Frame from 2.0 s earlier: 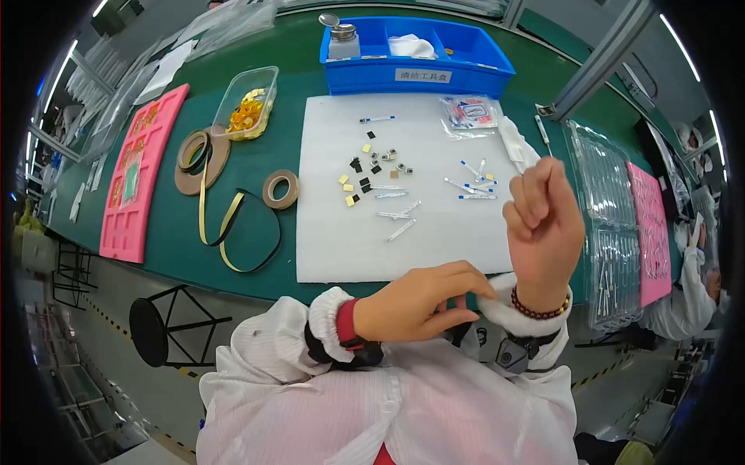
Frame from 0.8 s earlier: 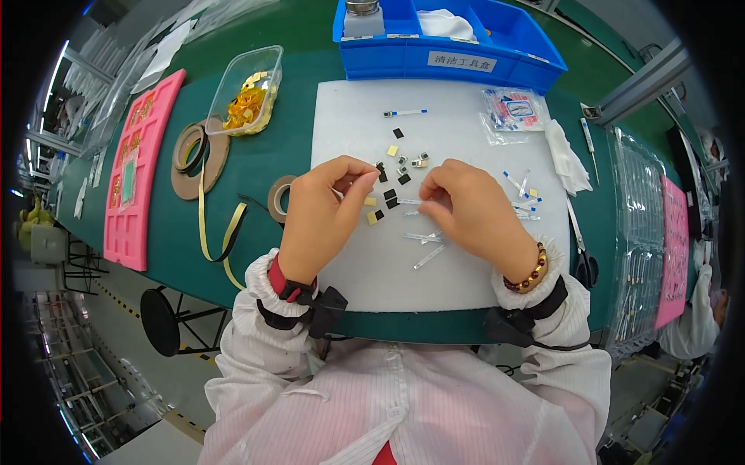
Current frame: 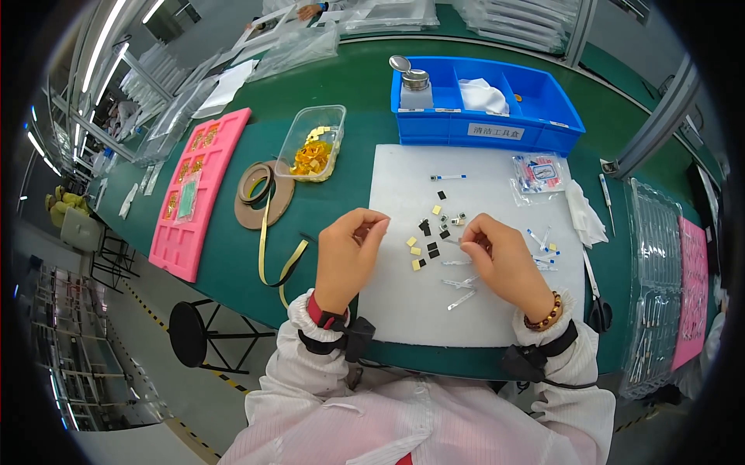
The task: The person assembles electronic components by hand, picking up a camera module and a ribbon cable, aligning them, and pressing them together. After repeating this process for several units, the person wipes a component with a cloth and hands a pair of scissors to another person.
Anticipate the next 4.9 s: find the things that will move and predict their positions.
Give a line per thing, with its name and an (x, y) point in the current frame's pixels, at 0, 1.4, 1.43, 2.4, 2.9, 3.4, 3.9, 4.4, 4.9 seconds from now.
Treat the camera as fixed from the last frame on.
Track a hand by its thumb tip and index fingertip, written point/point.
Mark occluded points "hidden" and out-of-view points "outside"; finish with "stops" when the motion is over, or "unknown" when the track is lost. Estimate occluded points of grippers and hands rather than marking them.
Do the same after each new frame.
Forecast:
white ribbon cable with blue ends: (454, 242) (475, 225) (475, 225) (481, 236) (480, 244) stops
small square camera module: hidden (439, 222) (442, 225) (433, 228) (454, 247) stops
left hand: (387, 225)/(385, 222) (427, 221)/(430, 211) (430, 223)/(432, 211) (424, 227)/(430, 217) (446, 249)/(453, 238) (450, 252)/(450, 246) stops
right hand: (467, 248)/(468, 243) (477, 235)/(475, 229) (476, 235)/(475, 229) (471, 237)/(469, 234) (465, 244)/(465, 247) (466, 245)/(465, 249) stops

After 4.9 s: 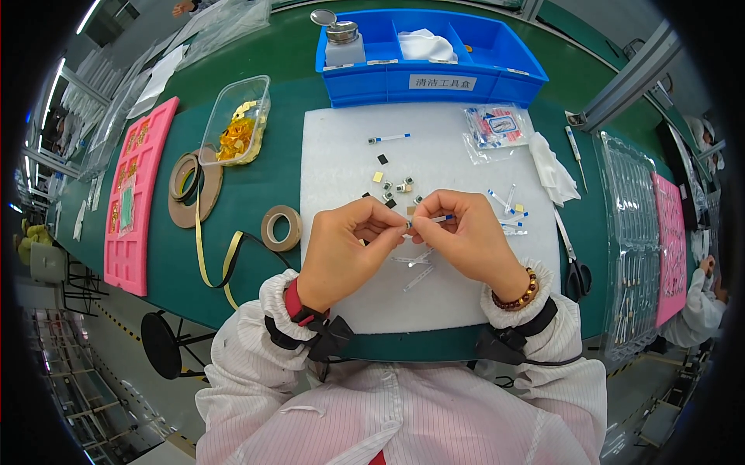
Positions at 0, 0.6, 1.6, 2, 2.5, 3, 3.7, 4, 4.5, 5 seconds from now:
white ribbon cable with blue ends: (432, 220) (431, 216) (432, 219) (431, 216) (370, 180) (353, 177) stops
white ribbon cable with blue ends: (409, 236) (409, 236) (409, 236) (409, 236) (409, 236) (415, 219) (424, 195) (432, 183) (453, 189) (435, 202)
small square camera module: (407, 224) (405, 219) (409, 222) (406, 217) (352, 183) (331, 181) stops
small square camera module: hidden hidden hidden hidden (388, 186) (388, 186) (388, 186) (391, 188) (397, 201) (405, 212)
left hand: (399, 230)/(400, 225) (400, 228)/(395, 217) (401, 228)/(403, 226) (396, 218)/(399, 222) (352, 186)/(351, 189) (326, 185)/(318, 193) (372, 197)/(370, 190) (381, 199)/(387, 187) (386, 209)/(393, 192) (396, 217)/(401, 206)
right hand: (418, 223)/(417, 226) (415, 224)/(414, 224) (417, 224)/(418, 225) (422, 218)/(417, 218) (420, 224)/(425, 218) (418, 240)/(421, 243) (437, 206)/(440, 203) (437, 196)/(437, 178) (443, 190)/(443, 184) (424, 210)/(421, 195)

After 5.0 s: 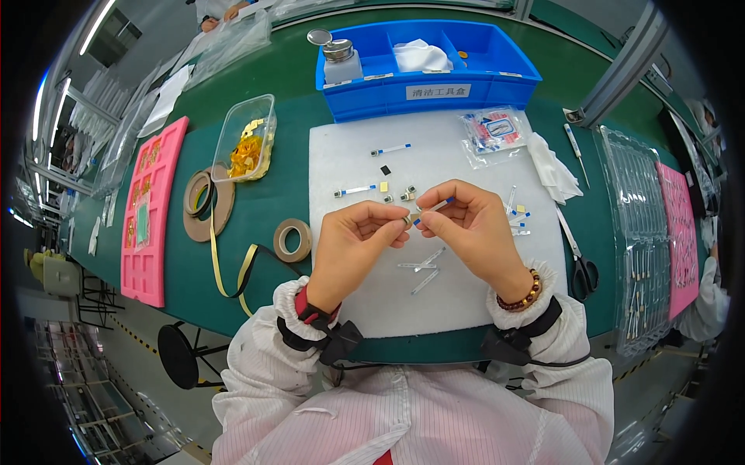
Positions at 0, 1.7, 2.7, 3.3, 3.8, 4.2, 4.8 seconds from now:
white ribbon cable with blue ends: (434, 208) (435, 211) (437, 216) (437, 217) (437, 215) (435, 219) (437, 226)
left hand: (399, 225)/(404, 213) (405, 230)/(408, 219) (407, 231)/(408, 219) (409, 235)/(402, 218) (407, 232)/(399, 215) (404, 232)/(397, 213) (406, 235)/(393, 233)
right hand: (425, 217)/(422, 203) (425, 217)/(423, 209) (422, 223)/(421, 209) (423, 225)/(422, 212) (422, 222)/(421, 224) (421, 224)/(419, 226) (421, 230)/(421, 230)

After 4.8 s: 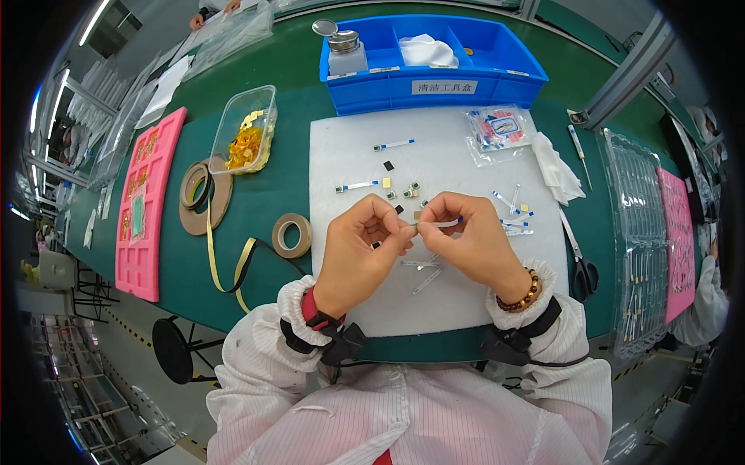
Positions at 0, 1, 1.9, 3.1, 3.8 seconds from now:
white ribbon cable with blue ends: (441, 224) (359, 170) stops
white ribbon cable with blue ends: (428, 263) (428, 263) (431, 259) (432, 257) (418, 218)
small square camera module: (416, 228) (346, 179) stops
left hand: (409, 232)/(396, 230) (343, 175)/(344, 167) (408, 232)/(410, 226) (409, 257)/(430, 240) (406, 226)/(412, 213)
right hand: (425, 227)/(424, 228) (496, 211)/(500, 209) (449, 255)/(448, 247) (449, 271)/(452, 269) (425, 241)/(434, 224)

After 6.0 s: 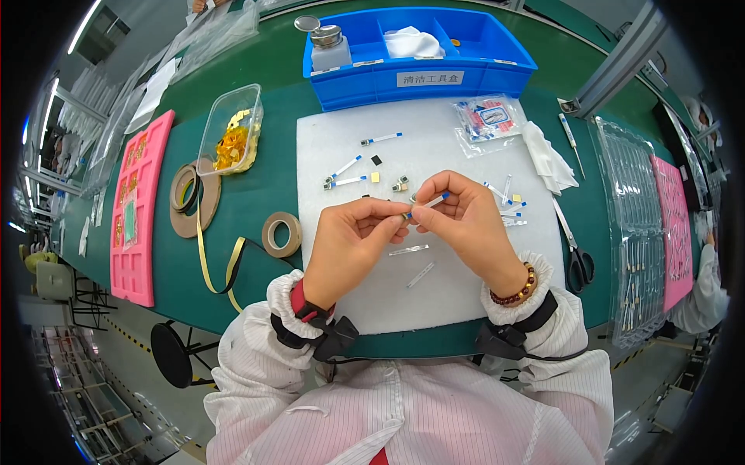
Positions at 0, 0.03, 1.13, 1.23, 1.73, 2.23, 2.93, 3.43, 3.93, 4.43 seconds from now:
white ribbon cable with blue ends: (431, 203) (431, 203) (430, 204) (429, 204) (431, 210) (434, 208) (361, 177) hidden hidden hidden
white ribbon cable with blue ends: (409, 249) (409, 249) (409, 249) (409, 249) (409, 249) (409, 249) (409, 249) (429, 220) (450, 188) (446, 188)
small square camera module: (406, 216) (406, 216) (407, 219) (407, 219) (406, 214) (409, 217) (347, 186) hidden hidden hidden
left hand: (398, 221)/(406, 209) (398, 221)/(406, 209) (402, 227)/(395, 202) (401, 228)/(395, 202) (399, 222)/(391, 205) (402, 224)/(394, 209) (343, 194)/(345, 183) (392, 187)/(394, 176) (391, 191)/(393, 185) (392, 195)/(401, 187)
right hand: (416, 212)/(417, 199) (415, 212)/(417, 198) (414, 215)/(415, 206) (415, 216)/(415, 204) (415, 216)/(412, 218) (415, 213)/(413, 213) (424, 238)/(425, 232) (417, 257)/(417, 255) (444, 191)/(444, 190) (435, 192)/(432, 183)

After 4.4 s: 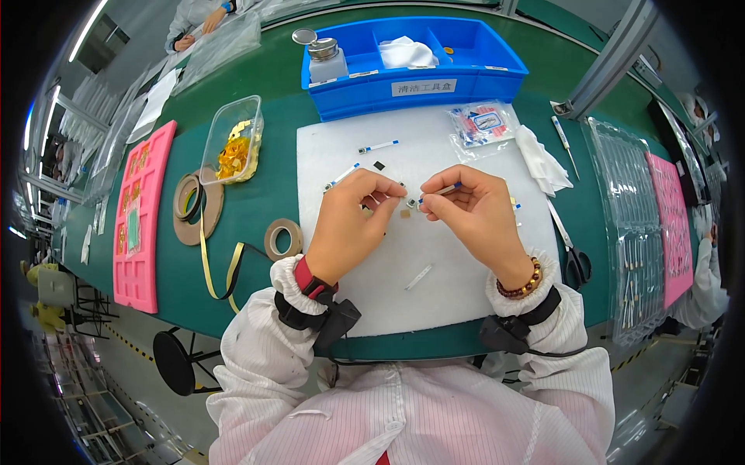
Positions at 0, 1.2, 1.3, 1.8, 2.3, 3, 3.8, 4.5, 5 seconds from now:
white ribbon cable with blue ends: (440, 193) (438, 199) (437, 199) (437, 204) (433, 207) (332, 155) (337, 164) (342, 174) (342, 174)
white ribbon cable with blue ends: (418, 277) (418, 277) (418, 277) (418, 277) (418, 277) (418, 277) (413, 286) (421, 243) (428, 205)
small square camera module: (403, 195) (414, 211) (414, 211) (414, 213) (413, 217) (316, 166) (324, 177) stops
small square camera module: (400, 186) (400, 186) (400, 186) (400, 186) (400, 186) (400, 186) (401, 192) (391, 186) (408, 202)
left hand: (390, 202)/(397, 193) (408, 215)/(412, 206) (408, 216)/(413, 206) (407, 215)/(400, 197) (407, 215)/(392, 212) (309, 166)/(312, 158) (395, 190)/(399, 181) (382, 190)/(389, 177) (399, 208)/(404, 197)
right hand: (430, 197)/(428, 189) (423, 207)/(422, 197) (422, 208)/(421, 197) (423, 207)/(422, 202) (421, 215)/(420, 215) (430, 239)/(429, 232) (430, 280)/(428, 278) (427, 222)/(424, 217) (435, 198)/(430, 201)

